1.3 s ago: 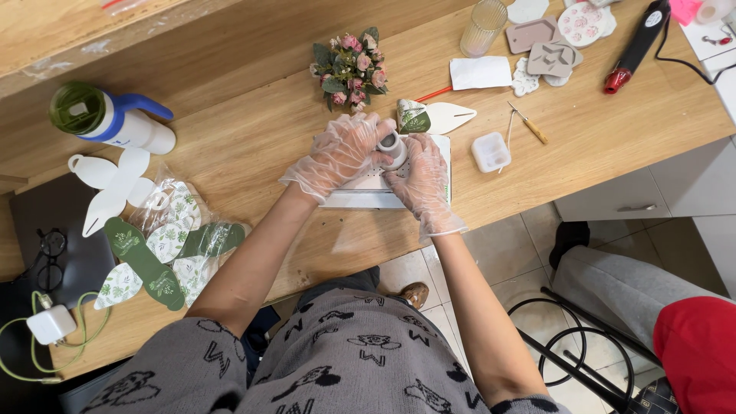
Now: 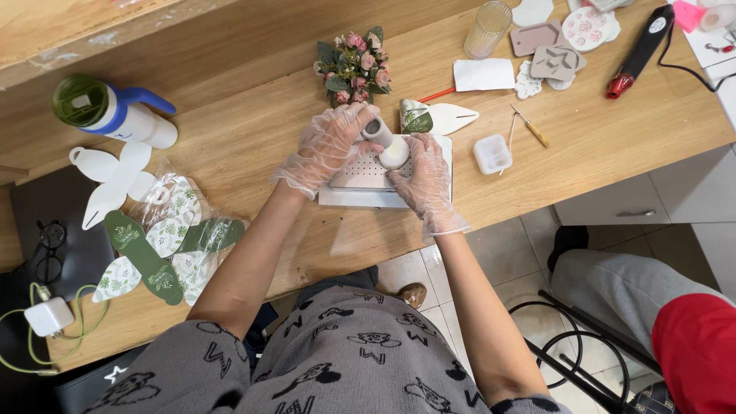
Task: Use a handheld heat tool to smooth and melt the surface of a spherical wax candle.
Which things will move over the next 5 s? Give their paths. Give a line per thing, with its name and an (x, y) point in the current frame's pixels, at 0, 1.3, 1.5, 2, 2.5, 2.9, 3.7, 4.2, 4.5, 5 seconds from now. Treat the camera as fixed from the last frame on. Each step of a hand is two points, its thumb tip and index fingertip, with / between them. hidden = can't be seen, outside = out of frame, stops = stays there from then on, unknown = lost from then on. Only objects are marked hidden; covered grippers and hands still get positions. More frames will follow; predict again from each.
grey handheld heat tool: (374, 129) (383, 139) (376, 156) (442, 165) (432, 167) (437, 154) (430, 136) (426, 139) (430, 126) (431, 139)
left hand: (383, 151)/(380, 117) (397, 153)/(385, 131) (398, 161)/(370, 140) (400, 174)/(377, 155) (406, 162)/(386, 122) (405, 162)/(385, 122) (399, 157)/(375, 124) (400, 153)/(376, 120) (400, 157)/(378, 121) (405, 163)/(378, 127)
right hand: (389, 175)/(402, 142) (414, 174)/(431, 146) (353, 224)/(379, 176) (422, 184)/(429, 177) (428, 191)/(426, 175) (433, 181)/(432, 154) (435, 169)/(431, 143) (432, 169)/(423, 152) (433, 159)/(425, 139) (431, 169)/(427, 158)

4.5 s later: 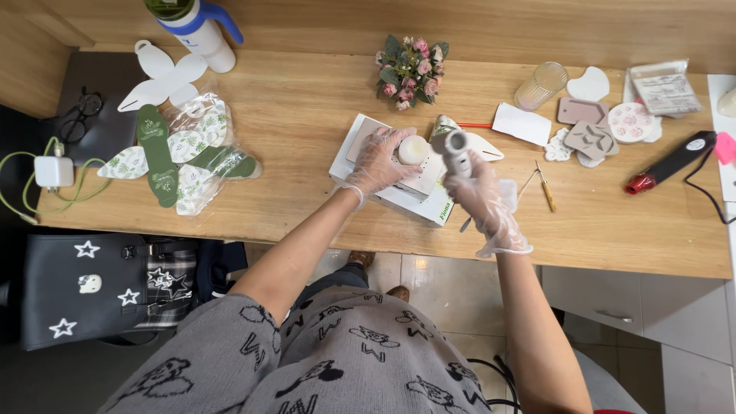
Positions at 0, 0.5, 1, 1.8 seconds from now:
grey handheld heat tool: (457, 152) (452, 164) (437, 179) (447, 176)
right hand: (446, 181)/(448, 162) (440, 189)/(442, 179) (425, 200)/(426, 191) (433, 195)/(435, 186)

